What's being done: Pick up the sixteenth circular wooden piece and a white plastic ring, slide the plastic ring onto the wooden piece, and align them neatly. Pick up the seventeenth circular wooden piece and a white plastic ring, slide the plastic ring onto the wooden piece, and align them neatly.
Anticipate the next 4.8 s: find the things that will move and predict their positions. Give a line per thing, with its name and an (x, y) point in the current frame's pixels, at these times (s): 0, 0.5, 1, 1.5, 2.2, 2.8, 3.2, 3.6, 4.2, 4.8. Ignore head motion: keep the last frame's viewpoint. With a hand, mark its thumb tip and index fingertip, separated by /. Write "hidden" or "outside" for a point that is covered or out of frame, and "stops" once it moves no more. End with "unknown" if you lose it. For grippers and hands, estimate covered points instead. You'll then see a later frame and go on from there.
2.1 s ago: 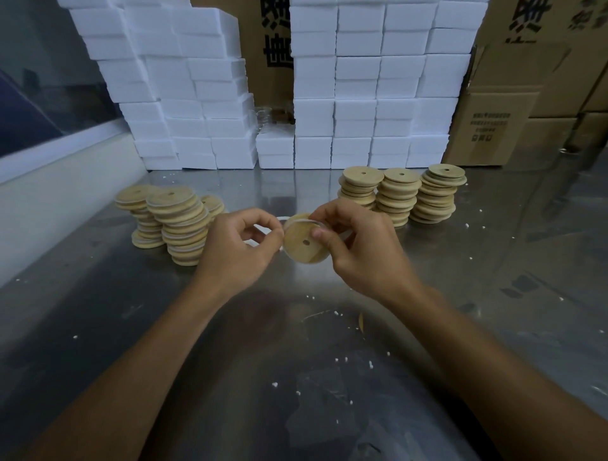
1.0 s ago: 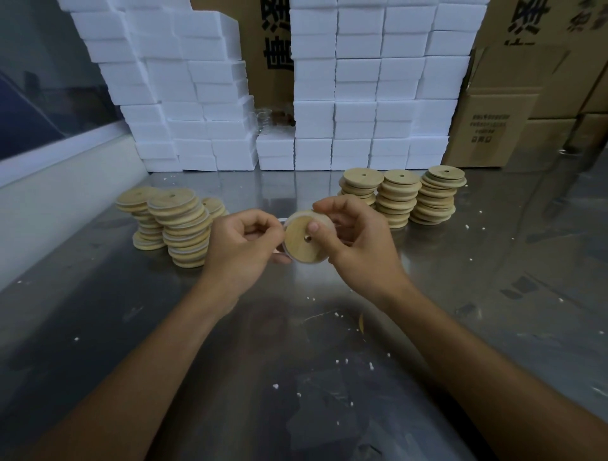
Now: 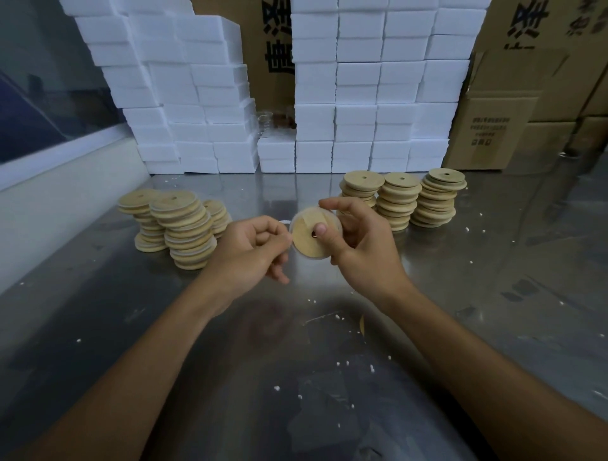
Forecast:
round wooden lid with ring: (314, 233) (205, 165) (162, 187) (173, 190) stops
round wooden lid: (364, 181) (364, 181) (364, 181) (364, 181) (362, 179) (359, 185) (322, 227) (330, 251) (301, 249) (333, 226)
white plastic ring: hidden hidden hidden hidden hidden hidden (281, 246) (291, 242) (293, 236) (294, 229)
left hand: (288, 235)/(290, 245) (193, 185)/(196, 188) (153, 198)/(156, 199) (239, 221)/(242, 224) (258, 248)/(263, 240) (252, 246)/(257, 245) (259, 235)/(266, 228) (286, 238)/(289, 242) (280, 233)/(285, 233) (278, 216)/(304, 227)
right hand: (317, 224)/(320, 207) (340, 214)/(338, 209) (342, 220)/(335, 217) (351, 223)/(345, 221) (341, 204)/(350, 172) (347, 190)/(358, 196) (340, 214)/(349, 187) (345, 248)/(327, 239) (324, 257)/(313, 245) (347, 228)/(337, 228)

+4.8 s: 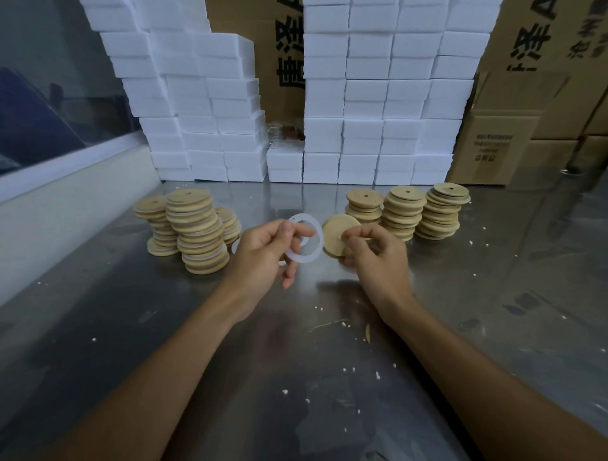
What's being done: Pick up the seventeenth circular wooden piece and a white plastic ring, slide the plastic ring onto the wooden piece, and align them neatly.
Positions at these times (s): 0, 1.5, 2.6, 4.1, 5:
round wooden lid: (341, 236) (308, 260) (305, 253) (303, 249) (309, 250)
white plastic ring: (304, 238) (308, 261) (305, 256) (303, 251) (309, 251)
left hand: (289, 225)/(313, 236) (289, 249)/(291, 254) (294, 247)/(295, 244) (294, 239)/(292, 237) (303, 243)/(303, 238)
right hand: (354, 238)/(344, 237) (324, 252)/(328, 255) (320, 248)/(320, 243) stops

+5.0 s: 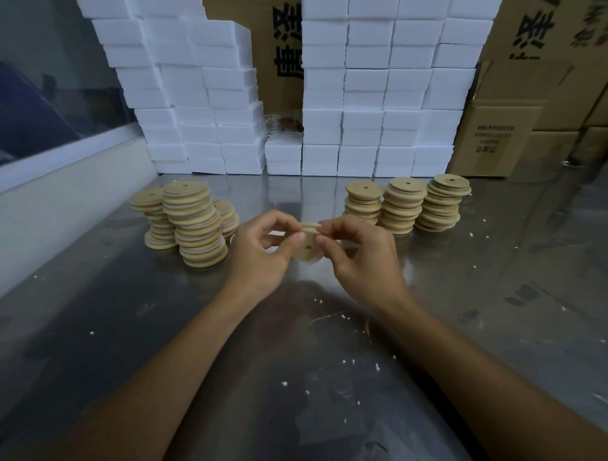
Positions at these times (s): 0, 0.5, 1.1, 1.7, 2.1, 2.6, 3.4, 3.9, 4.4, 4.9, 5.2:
left hand: (303, 235)/(302, 230) (300, 232)/(298, 229) (298, 227)/(295, 227) (298, 228)/(296, 227) (299, 218)/(297, 223) (297, 229)/(298, 230) (301, 237)/(299, 233) (294, 235)/(285, 235) (297, 242)/(300, 228) stops
right hand: (319, 236)/(319, 235) (328, 233)/(327, 235) (324, 234)/(326, 237) (328, 232)/(330, 236) (329, 222)/(332, 229) (328, 230)/(330, 230) (330, 231)/(333, 230) (326, 226)/(325, 220) (331, 227)/(327, 229) (335, 228)/(331, 232) (329, 226)/(328, 231)

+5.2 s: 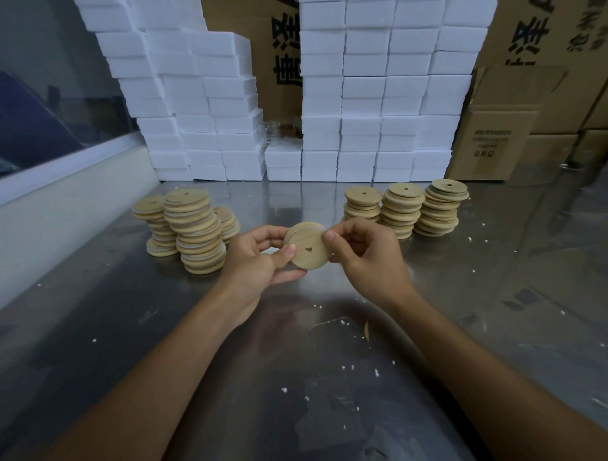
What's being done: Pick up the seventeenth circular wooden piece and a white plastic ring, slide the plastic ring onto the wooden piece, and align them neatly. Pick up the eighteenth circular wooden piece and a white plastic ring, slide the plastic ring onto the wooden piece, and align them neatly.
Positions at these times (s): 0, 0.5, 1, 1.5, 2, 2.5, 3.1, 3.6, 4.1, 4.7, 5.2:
round wooden lid: (308, 246) (309, 241) (313, 256) (309, 261) (309, 234) (295, 210) (174, 181) (187, 189) stops
white plastic ring: (308, 244) (308, 239) (309, 237) (309, 235) (309, 233) (296, 210) hidden hidden hidden hidden hidden
round wooden lid: (363, 195) (363, 195) (363, 195) (363, 195) (363, 195) (363, 195) (363, 195) (363, 195) (363, 195) (360, 197) (302, 235)
left hand: (294, 249)/(296, 237) (293, 245)/(295, 236) (304, 241)/(312, 235) (297, 253)/(299, 253) (287, 235)/(285, 239) (267, 220)/(272, 227) (169, 194)/(172, 194) (184, 196)/(187, 205) (285, 261)/(279, 264) (277, 257)/(270, 253) (271, 254)/(271, 257)
right hand: (328, 233)/(327, 238) (330, 227)/(331, 234) (320, 240)/(324, 241) (317, 252)/(317, 247) (316, 234)/(330, 225) (334, 223)/(335, 227) (332, 230)/(332, 236) (334, 232)/(336, 239) (339, 227)/(350, 187) (364, 222)/(365, 203) (317, 223)/(311, 220)

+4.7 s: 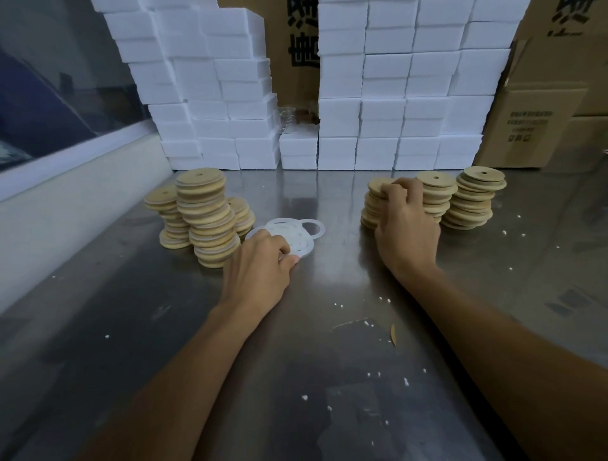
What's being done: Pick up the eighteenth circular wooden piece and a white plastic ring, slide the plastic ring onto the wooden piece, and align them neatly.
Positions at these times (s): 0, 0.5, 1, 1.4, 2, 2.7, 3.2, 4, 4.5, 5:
round wooden lid: (385, 187) (321, 229) (336, 237) (350, 230) (320, 244) (319, 255) (318, 256) stops
white plastic ring: hidden hidden hidden (310, 235) (319, 242) (318, 254) stops
left hand: (294, 251)/(287, 247) (287, 248)/(287, 251) (287, 242)/(284, 241) (284, 226)/(293, 233) (297, 228)/(300, 235) (310, 236)/(310, 241) (302, 240)/(303, 242) (290, 245)/(286, 251) (305, 242)/(308, 243) (298, 244)/(300, 243)
right hand: (388, 214)/(389, 193) (338, 215)/(331, 212) (344, 228)/(348, 218) (358, 223)/(360, 215) (337, 223)/(337, 234) (331, 232)/(335, 235) (333, 236)/(335, 244) (331, 243)/(334, 248) (330, 242)/(328, 241) (332, 243)/(335, 247)

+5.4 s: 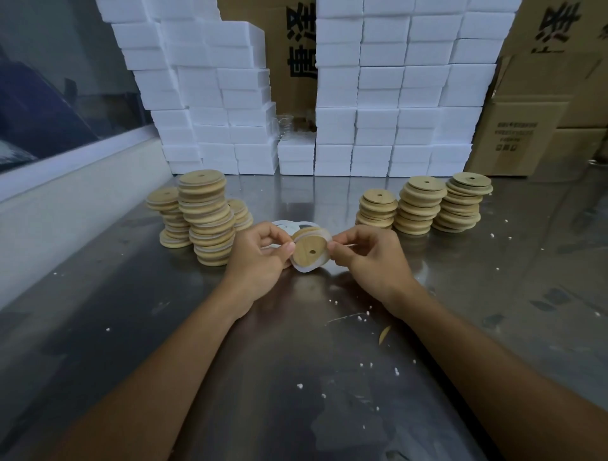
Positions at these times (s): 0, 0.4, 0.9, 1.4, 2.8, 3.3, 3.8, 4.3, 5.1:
left hand: (289, 246)/(289, 246) (304, 241)/(306, 239) (298, 245)/(298, 243) (306, 249)/(306, 247) (306, 249)/(298, 246) (304, 246)/(296, 246) (312, 246)/(311, 241) (304, 247)/(300, 245) (303, 244)/(303, 247)

